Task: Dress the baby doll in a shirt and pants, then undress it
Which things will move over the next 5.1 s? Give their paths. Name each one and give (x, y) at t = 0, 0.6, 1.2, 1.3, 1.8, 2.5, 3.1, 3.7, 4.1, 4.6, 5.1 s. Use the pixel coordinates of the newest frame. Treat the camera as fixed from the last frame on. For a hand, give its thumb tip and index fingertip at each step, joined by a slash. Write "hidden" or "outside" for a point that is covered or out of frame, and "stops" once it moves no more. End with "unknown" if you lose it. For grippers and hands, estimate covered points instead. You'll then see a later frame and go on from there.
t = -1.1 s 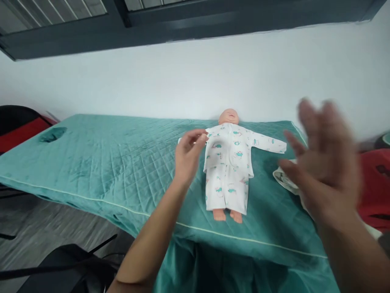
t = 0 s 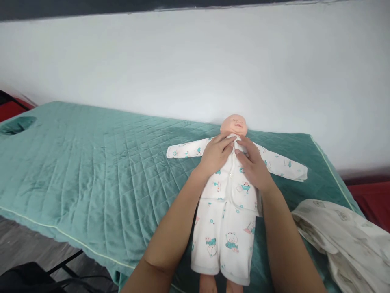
left hand: (232, 144)/(238, 138) (231, 144)/(240, 139) (231, 145)/(240, 142) (231, 145)/(241, 142) (232, 144)/(238, 138) (231, 144)/(238, 138) (233, 145)/(240, 144) (233, 152)/(238, 153) (234, 157)/(237, 154) (235, 159)/(236, 157) (234, 161)/(236, 166)
right hand: (236, 151)/(235, 143) (236, 151)/(236, 142) (240, 150)/(240, 139) (240, 150)/(240, 138) (240, 151)/(236, 138) (238, 149)/(234, 140) (240, 150)/(242, 144) (241, 168)/(237, 159) (241, 167)/(234, 158) (240, 168)/(237, 159) (240, 168)/(241, 159)

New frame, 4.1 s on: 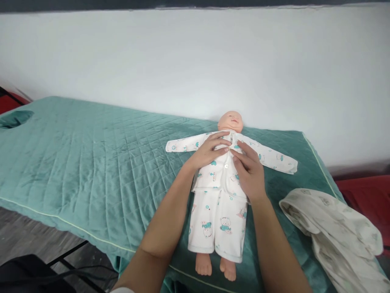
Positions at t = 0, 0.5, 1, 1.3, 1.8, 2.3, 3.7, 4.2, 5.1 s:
white printed baby shirt: (225, 163) (226, 163) (226, 163) (227, 163) (226, 162) (227, 162) (228, 161) (231, 160) (231, 155)
left hand: (230, 149)/(233, 147) (230, 151)/(231, 150) (229, 153)/(231, 157) (226, 167)/(229, 166) (226, 168)/(229, 167) (225, 168)/(229, 167) (230, 169)/(227, 166) (224, 159)/(229, 156) (220, 156)/(216, 157)
right hand: (236, 158)/(230, 150) (234, 159)/(232, 151) (235, 159)/(236, 151) (232, 163)/(235, 150) (229, 167)/(234, 147) (229, 166)/(235, 145) (227, 169)/(233, 170) (252, 158)/(255, 160) (242, 156)/(247, 160)

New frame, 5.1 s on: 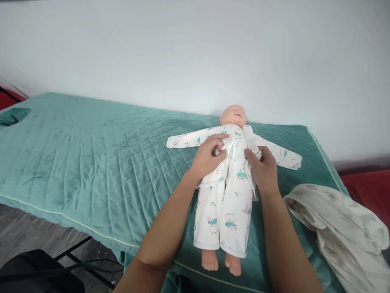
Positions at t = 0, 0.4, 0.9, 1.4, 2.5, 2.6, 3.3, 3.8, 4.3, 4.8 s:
baby doll: (228, 173) (228, 173) (228, 173) (228, 173) (228, 173) (228, 173) (225, 172) (227, 170) (230, 171) (238, 174)
white printed baby shirt: (235, 151) (259, 157) (256, 149) (262, 156) (260, 171) (262, 169) (198, 162) (195, 165) (197, 163) (202, 161)
left hand: (223, 152)/(220, 153) (195, 134)/(190, 133) (204, 143)/(203, 138) (189, 141)/(191, 136) (205, 135)/(206, 129) (201, 133)/(203, 130) (195, 136)/(197, 133) (196, 135)/(197, 134) (193, 136)/(196, 130) (189, 140)/(194, 136)
right hand: (246, 151)/(250, 155) (269, 148)/(272, 151) (254, 152)/(258, 151) (271, 155)/(273, 154) (257, 137)/(254, 135) (260, 136)/(256, 136) (240, 136)/(238, 124) (201, 138)/(199, 133) (204, 141)/(201, 134) (216, 134)/(214, 131)

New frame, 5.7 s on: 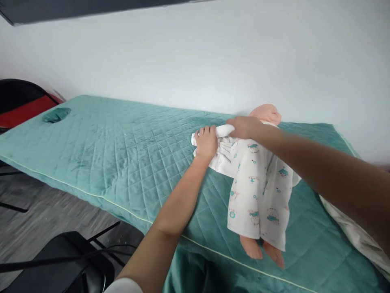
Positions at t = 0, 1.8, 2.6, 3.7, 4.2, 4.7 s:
baby doll: (261, 166) hidden (240, 157) (236, 157) (240, 160) (247, 161)
white printed baby shirt: (223, 156) (301, 162) (303, 162) (309, 158) (304, 153) (304, 153)
white printed baby pants: (260, 189) (260, 189) (260, 189) (260, 189) (260, 189) (248, 180)
right hand: (230, 134)/(229, 130) (299, 143)/(297, 142) (301, 141)/(298, 143) (308, 139)/(308, 140) (324, 143)/(325, 137) (273, 137)/(273, 131)

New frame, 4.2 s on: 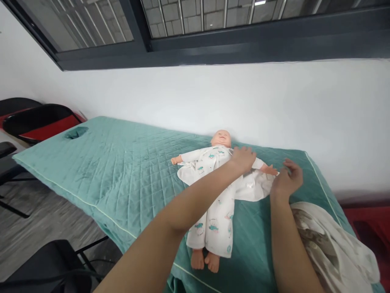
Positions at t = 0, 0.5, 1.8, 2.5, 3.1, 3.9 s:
white printed baby pants: (214, 216) (204, 193) (198, 194) (200, 194) stops
left hand: (249, 164)/(252, 156) (210, 155)/(211, 148) (215, 163)/(215, 161) stops
right hand: (283, 170)/(283, 165) (240, 163)/(242, 157) (229, 163)/(232, 152) (231, 153)/(226, 150) (233, 151)/(232, 153) (236, 157)/(232, 153)

